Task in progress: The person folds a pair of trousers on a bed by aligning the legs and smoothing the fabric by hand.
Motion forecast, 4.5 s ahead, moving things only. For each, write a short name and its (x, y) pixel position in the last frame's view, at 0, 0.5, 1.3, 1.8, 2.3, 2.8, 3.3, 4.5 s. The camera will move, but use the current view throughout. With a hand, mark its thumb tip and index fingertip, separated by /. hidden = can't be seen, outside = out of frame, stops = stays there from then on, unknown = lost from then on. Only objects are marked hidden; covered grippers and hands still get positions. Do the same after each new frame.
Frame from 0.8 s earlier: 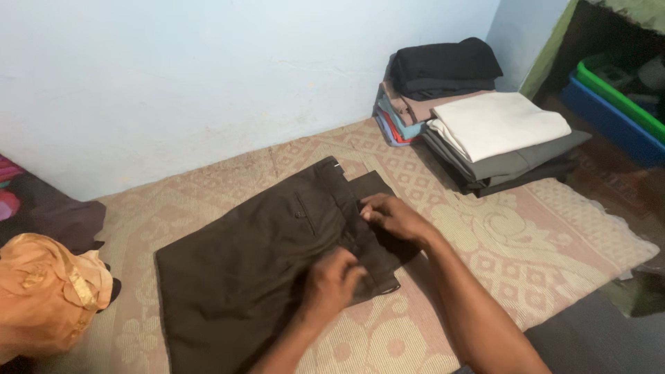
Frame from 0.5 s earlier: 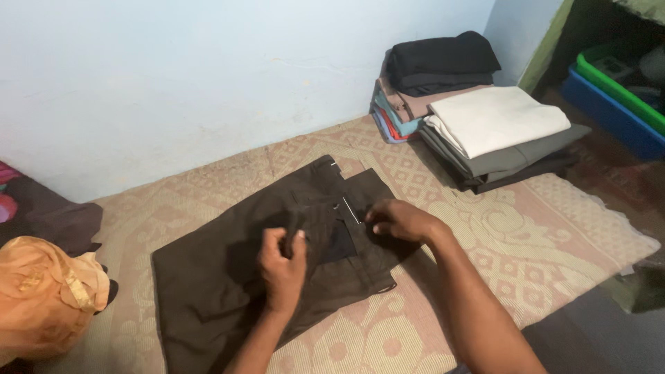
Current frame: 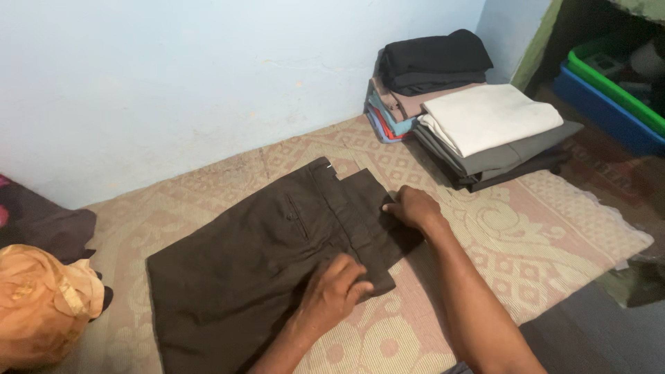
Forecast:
dark brown trousers: (268, 268) (268, 269) (266, 269) (260, 272) (264, 269) (316, 239) stops
left hand: (370, 290)/(361, 273) (365, 257)/(342, 223) (217, 264)/(192, 247) (200, 354)/(163, 328) (181, 286)/(177, 279) (385, 241)/(373, 226) (326, 255)/(302, 229) (350, 355)/(345, 303)
right hand: (386, 208)/(399, 202) (373, 209)/(382, 200) (312, 263)/(311, 221) (306, 301)/(295, 240) (304, 258)/(299, 231) (345, 204)/(351, 211) (345, 210)/(357, 182) (338, 223)/(359, 196)

